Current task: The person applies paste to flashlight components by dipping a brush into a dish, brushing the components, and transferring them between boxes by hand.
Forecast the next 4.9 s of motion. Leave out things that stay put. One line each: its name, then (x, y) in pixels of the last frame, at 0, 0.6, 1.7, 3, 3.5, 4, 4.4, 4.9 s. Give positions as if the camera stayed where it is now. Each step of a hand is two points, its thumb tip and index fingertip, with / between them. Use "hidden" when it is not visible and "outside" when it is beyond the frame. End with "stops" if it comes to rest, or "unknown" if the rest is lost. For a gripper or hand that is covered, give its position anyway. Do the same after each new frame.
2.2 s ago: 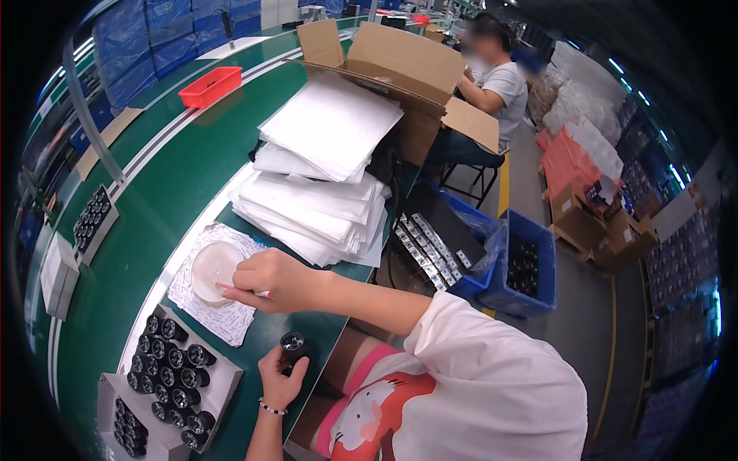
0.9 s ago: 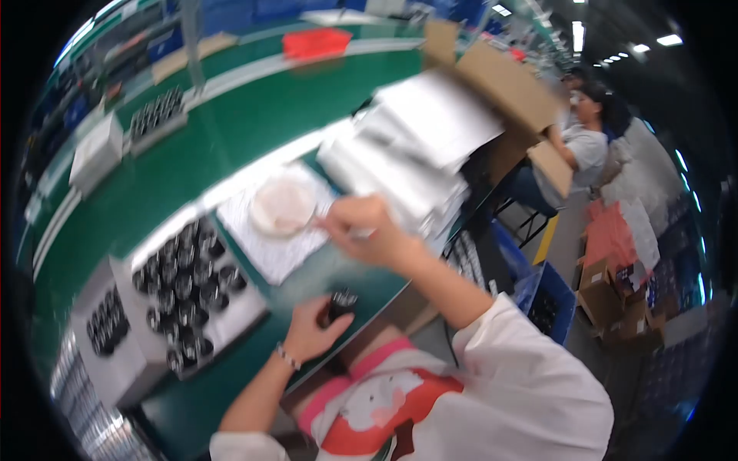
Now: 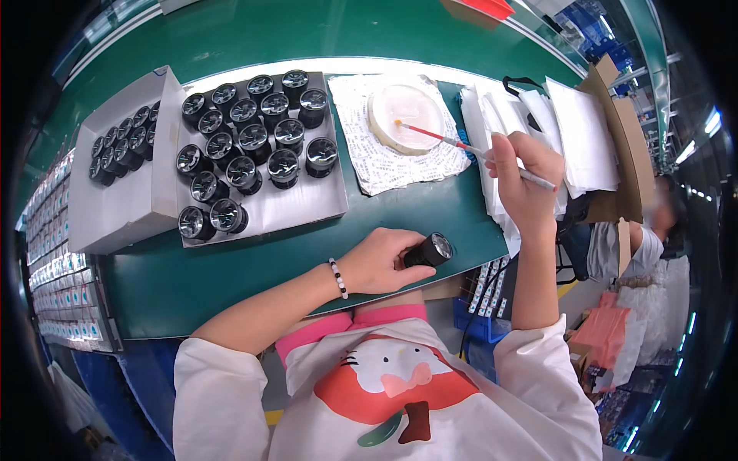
black cylindrical flashlight head: (429, 251) (414, 225) (409, 211) stops
thin red and white paintbrush: (473, 150) (478, 144) (493, 139) (494, 153) (517, 143) (504, 133) (488, 132) (493, 136)
left hand: (429, 275)/(426, 248) (411, 245)/(404, 197) (410, 232)/(399, 186) stops
right hand: (495, 138)/(502, 160) (498, 131)/(505, 153) (521, 109)/(517, 139) (498, 151)/(526, 160) (544, 131)/(547, 145) (571, 126)/(543, 138) (555, 119)/(530, 135) (544, 126)/(523, 139)

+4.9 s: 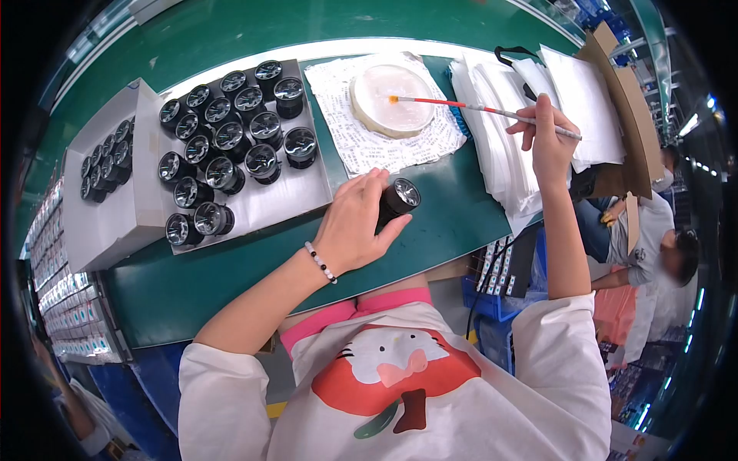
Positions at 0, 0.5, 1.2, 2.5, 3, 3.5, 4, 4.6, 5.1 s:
black cylindrical flashlight head: (399, 197) (399, 196) (399, 198) (381, 200) (346, 258) (317, 280) (338, 275) (338, 283) (326, 271)
thin red and white paintbrush: (484, 109) (505, 114) (493, 151) (535, 218) (482, 151) (477, 108) (470, 109) (477, 114) (492, 111)
left hand: (401, 219)/(388, 173) (401, 219)/(388, 173) (401, 219)/(386, 172) (397, 211)/(389, 182) (364, 271)/(335, 248) (348, 291)/(309, 273) (360, 284)/(322, 270) (366, 287)/(317, 283) (349, 278)/(300, 267)
right hand: (541, 96)/(518, 111) (555, 106)/(534, 118) (525, 176)/(530, 172) (541, 244)/(526, 226) (509, 219)/(504, 201) (511, 186)/(494, 162) (514, 184)/(499, 161) (503, 183)/(489, 163) (508, 181)/(501, 163)

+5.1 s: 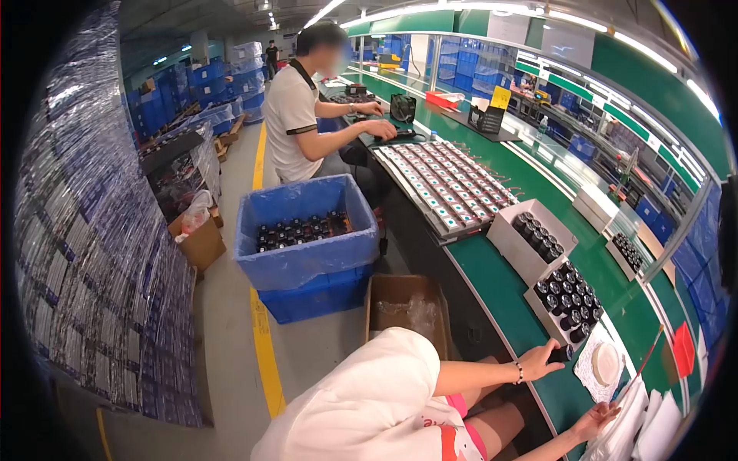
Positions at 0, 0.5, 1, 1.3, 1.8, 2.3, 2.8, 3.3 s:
black cylindrical flashlight head: (560, 355) (562, 353) (561, 351) (562, 352) (559, 354) (580, 353) (589, 378) (589, 378)
thin red and white paintbrush: (635, 376) (638, 376) (637, 377) (638, 377) (633, 368) (624, 377) (611, 394) hidden
left hand: (561, 365)/(556, 345) (560, 363)/(556, 345) (561, 362)/(555, 344) (561, 362)/(556, 345) (561, 364)/(552, 351) (581, 364)/(580, 357) (580, 384)/(596, 366) (580, 383)/(594, 365)
right hand: (612, 418)/(618, 405) (612, 417)/(620, 404) (613, 417)/(620, 404) (613, 417)/(620, 404) (612, 417)/(619, 405) (611, 422)/(612, 409) (607, 418)/(604, 414) unknown

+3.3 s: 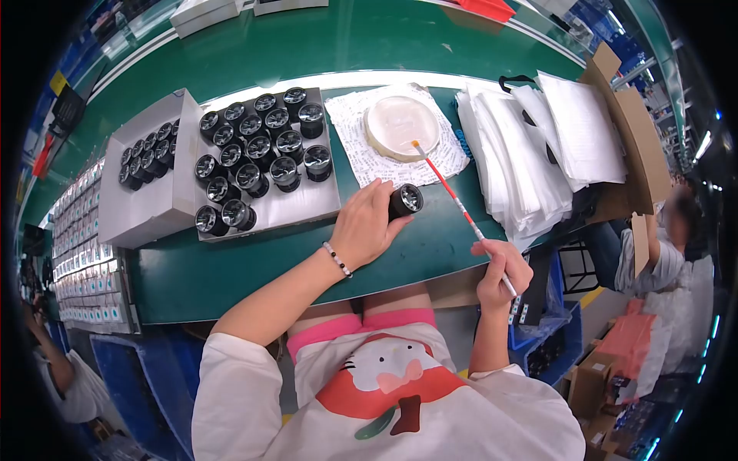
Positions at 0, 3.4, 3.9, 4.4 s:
black cylindrical flashlight head: (405, 202) hidden hidden (415, 222)

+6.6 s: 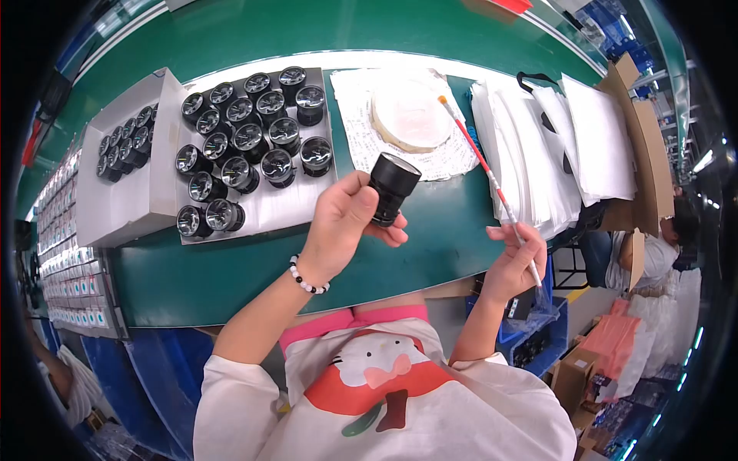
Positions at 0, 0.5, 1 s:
black cylindrical flashlight head: (391, 187) (358, 165) (332, 166)
thin red and white paintbrush: (491, 179) (480, 179) (564, 231)
left hand: (361, 184)/(390, 190) (336, 167)/(359, 165) (308, 164)/(348, 160)
right hand: (537, 242)/(517, 225) (527, 222)/(510, 214) (574, 283)/(559, 267)

